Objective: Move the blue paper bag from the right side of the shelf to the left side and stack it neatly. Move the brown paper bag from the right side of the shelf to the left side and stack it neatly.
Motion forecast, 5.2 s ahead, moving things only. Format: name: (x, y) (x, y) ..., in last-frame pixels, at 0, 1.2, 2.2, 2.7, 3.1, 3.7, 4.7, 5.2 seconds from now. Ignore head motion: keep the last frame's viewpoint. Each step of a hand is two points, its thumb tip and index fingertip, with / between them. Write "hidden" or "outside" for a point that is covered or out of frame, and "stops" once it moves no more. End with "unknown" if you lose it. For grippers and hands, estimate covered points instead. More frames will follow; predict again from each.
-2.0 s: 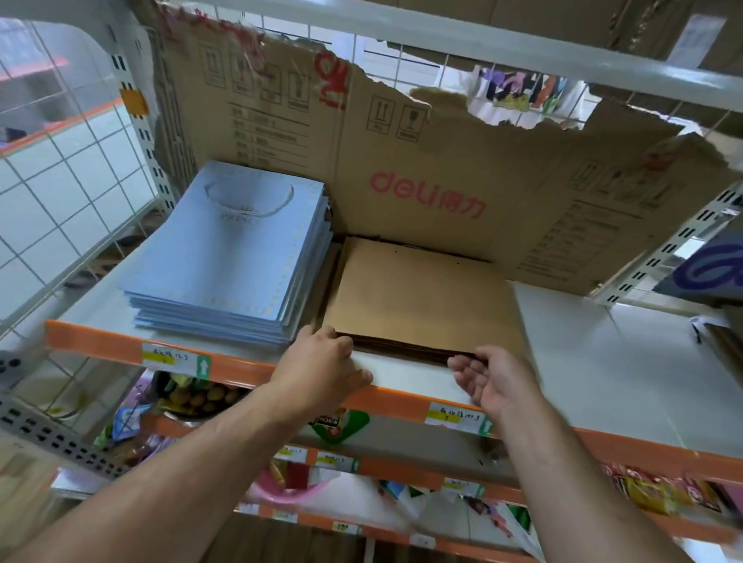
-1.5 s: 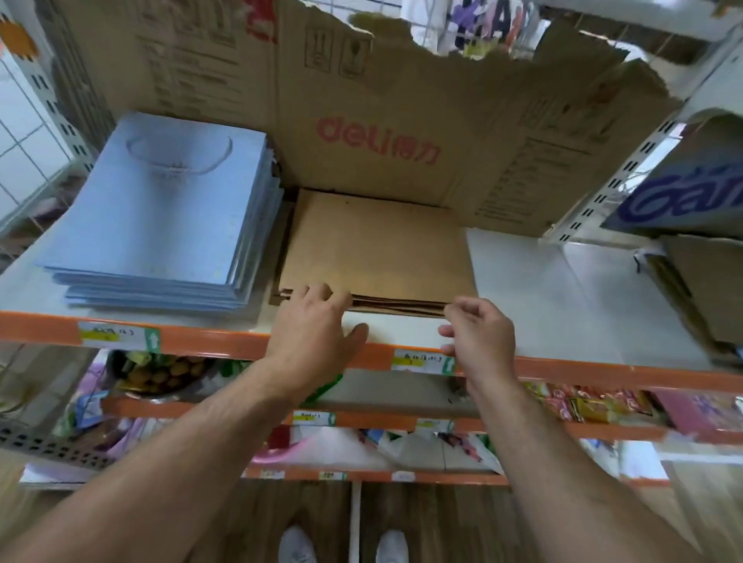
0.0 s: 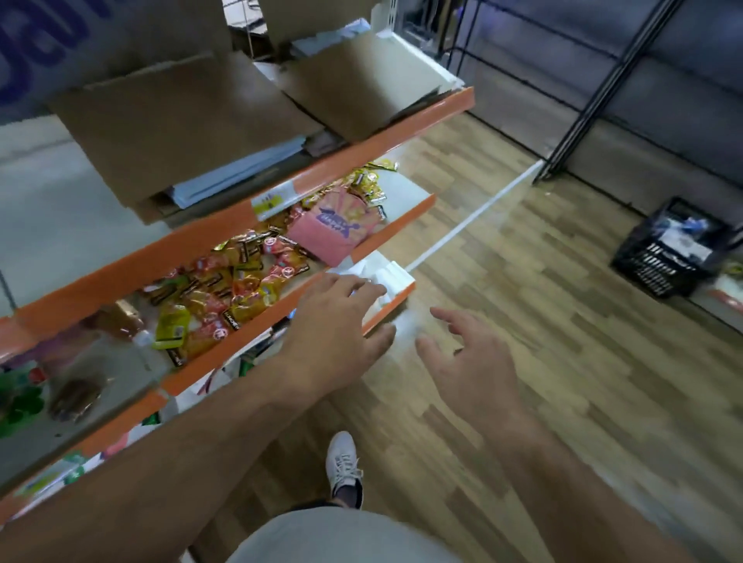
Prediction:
brown paper bag: (360, 81) (360, 81) (387, 57) (394, 57) (399, 59) (398, 54) (341, 75) (112, 216)
blue paper bag: (325, 42) (325, 42) (325, 42) (348, 131) (345, 116) (311, 3) (232, 117) outside
left hand: (394, 320)/(381, 283) (405, 112)/(367, 81) (357, 82)/(344, 54) (374, 104)/(353, 98) (356, 80)/(347, 73) (341, 56)/(349, 47) (257, 173)/(237, 167) outside
right hand: (419, 339)/(426, 309) (431, 76)/(433, 67) (418, 54)/(422, 58) (426, 61)/(433, 57) (428, 63)/(436, 61) (437, 63)/(448, 59) (350, 132)/(343, 122) (132, 328)/(89, 323)

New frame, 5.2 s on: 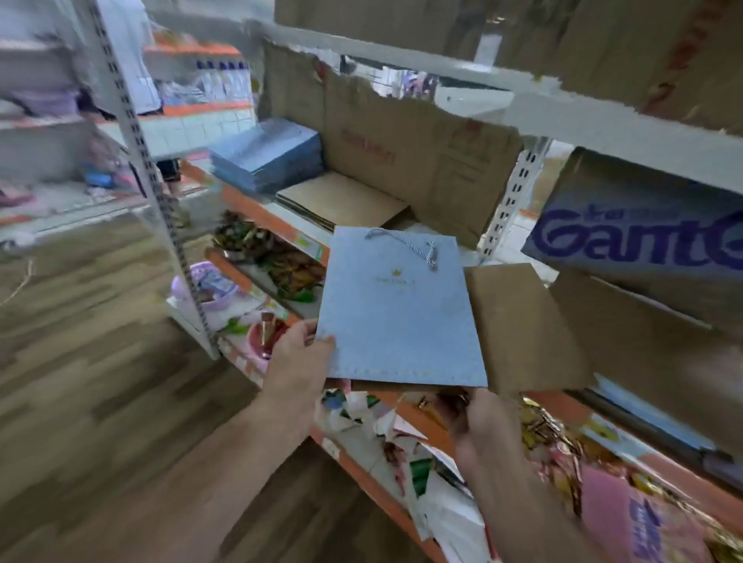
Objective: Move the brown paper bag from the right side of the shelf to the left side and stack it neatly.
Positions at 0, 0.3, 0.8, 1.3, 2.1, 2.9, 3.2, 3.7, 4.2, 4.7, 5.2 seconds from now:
brown paper bag: (517, 331) (425, 275) (389, 213) (382, 217) (359, 213) stops
blue paper bag: (401, 308) (315, 269) (299, 188) (299, 171) (294, 163) (279, 153) (283, 157) (283, 157) (283, 157) (283, 157) hidden
left hand: (330, 334)/(337, 325) (255, 295)/(262, 289) (254, 209)/(254, 196) (253, 176)/(256, 166) (244, 151)/(250, 144) (224, 134)/(234, 125) (231, 148)/(238, 124) (227, 161)/(245, 141) (226, 165)/(248, 151) (188, 258)/(225, 252) (146, 401)/(203, 397)
right hand: (455, 372)/(451, 351) (365, 314)/(363, 295) (340, 235)/(338, 220) (326, 225)/(335, 215) (310, 202)/(300, 199) (268, 179)/(261, 178) (263, 184)/(276, 185) (257, 189)/(274, 190) (241, 186)/(263, 184) (176, 276)/(209, 283) (130, 416)/(170, 435)

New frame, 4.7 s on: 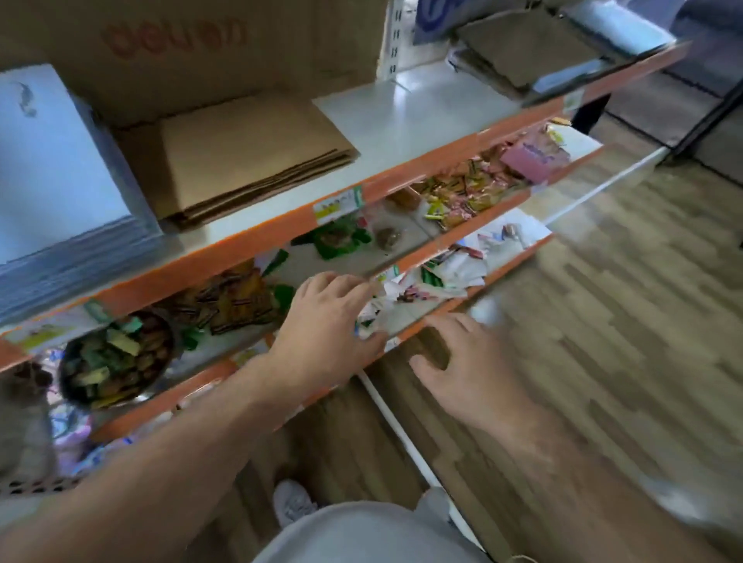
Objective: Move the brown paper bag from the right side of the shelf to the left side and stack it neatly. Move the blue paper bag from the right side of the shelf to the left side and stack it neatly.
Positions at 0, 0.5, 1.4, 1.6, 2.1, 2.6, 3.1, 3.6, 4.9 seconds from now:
brown paper bag: (525, 46) (525, 46) (525, 46) (525, 46) (525, 46) (527, 54) (516, 57) (533, 21) (579, 3)
blue paper bag: (567, 75) (567, 75) (567, 75) (567, 75) (567, 75) (567, 75) (567, 75) (567, 75) (531, 44)
left hand: (391, 328)/(383, 279) (623, 350)/(607, 303) (655, 147)/(642, 130) (641, 114)/(623, 104) (612, 57)/(592, 44) (550, 39)/(530, 42) (518, 25)/(486, 29) (516, 29)/(495, 8) (541, 40)/(515, 22)
right hand: (412, 351)/(422, 313) (627, 370)/(626, 339) (665, 163)/(667, 148) (654, 124)/(652, 110) (641, 53)/(630, 42) (587, 38)/(581, 33) (579, 19)/(571, 14) outside outside

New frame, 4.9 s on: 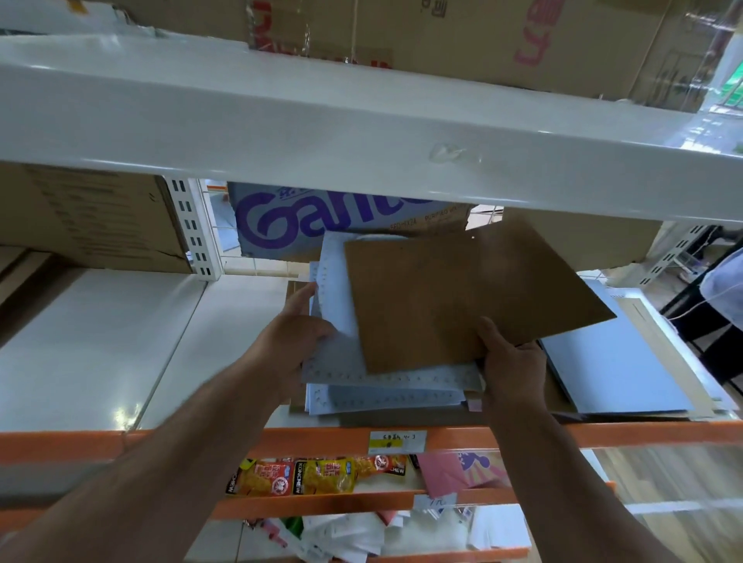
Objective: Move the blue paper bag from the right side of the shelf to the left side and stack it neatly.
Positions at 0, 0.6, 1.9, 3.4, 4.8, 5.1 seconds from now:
brown paper bag: (464, 296) (589, 341) outside outside outside outside
blue paper bag: (342, 325) (310, 304) outside outside outside outside
left hand: (332, 332)/(323, 288) (273, 396)/(258, 342) outside outside outside outside
right hand: (482, 310)/(488, 317) (588, 375)/(587, 369) outside outside outside outside

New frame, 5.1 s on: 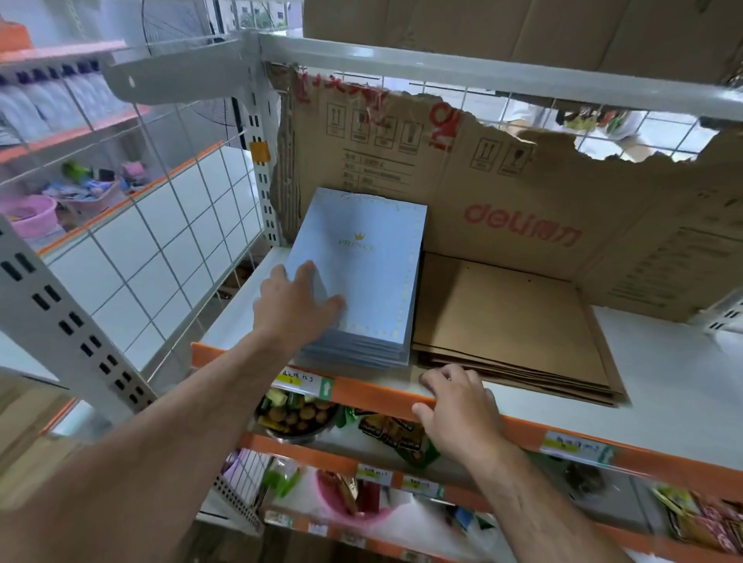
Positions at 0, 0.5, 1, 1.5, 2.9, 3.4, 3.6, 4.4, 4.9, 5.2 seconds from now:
left hand: (341, 296)/(312, 273) (370, 441)/(362, 404) outside outside outside outside outside outside outside outside
right hand: (411, 396)/(417, 373) (410, 495)/(429, 453) outside outside outside outside outside outside outside outside

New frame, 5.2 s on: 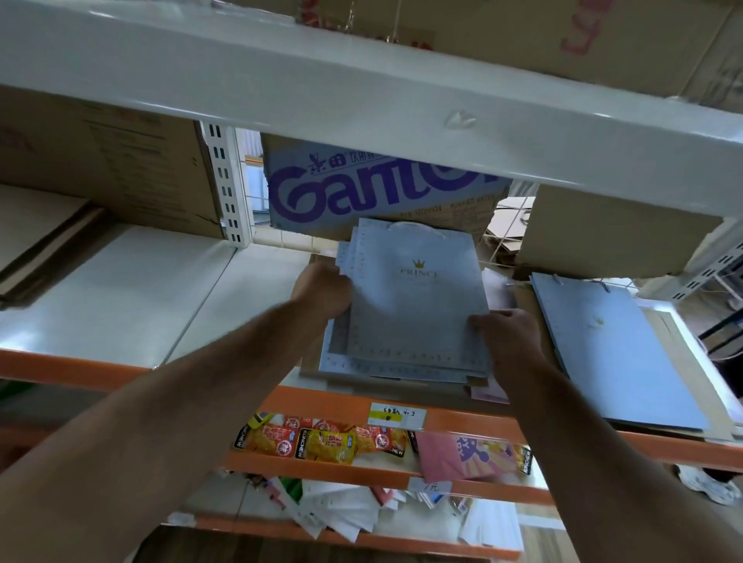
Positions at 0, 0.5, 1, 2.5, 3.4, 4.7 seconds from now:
blue paper bag: (418, 296) (419, 300) (345, 376) outside outside outside
blue paper bag: (341, 325) (337, 286) (210, 412) outside outside hidden
left hand: (344, 279)/(345, 280) (332, 306)/(342, 287) (194, 484)/(190, 425) outside outside outside
right hand: (469, 318)/(470, 324) (467, 343)/(464, 332) (422, 428)/(409, 410) outside outside outside

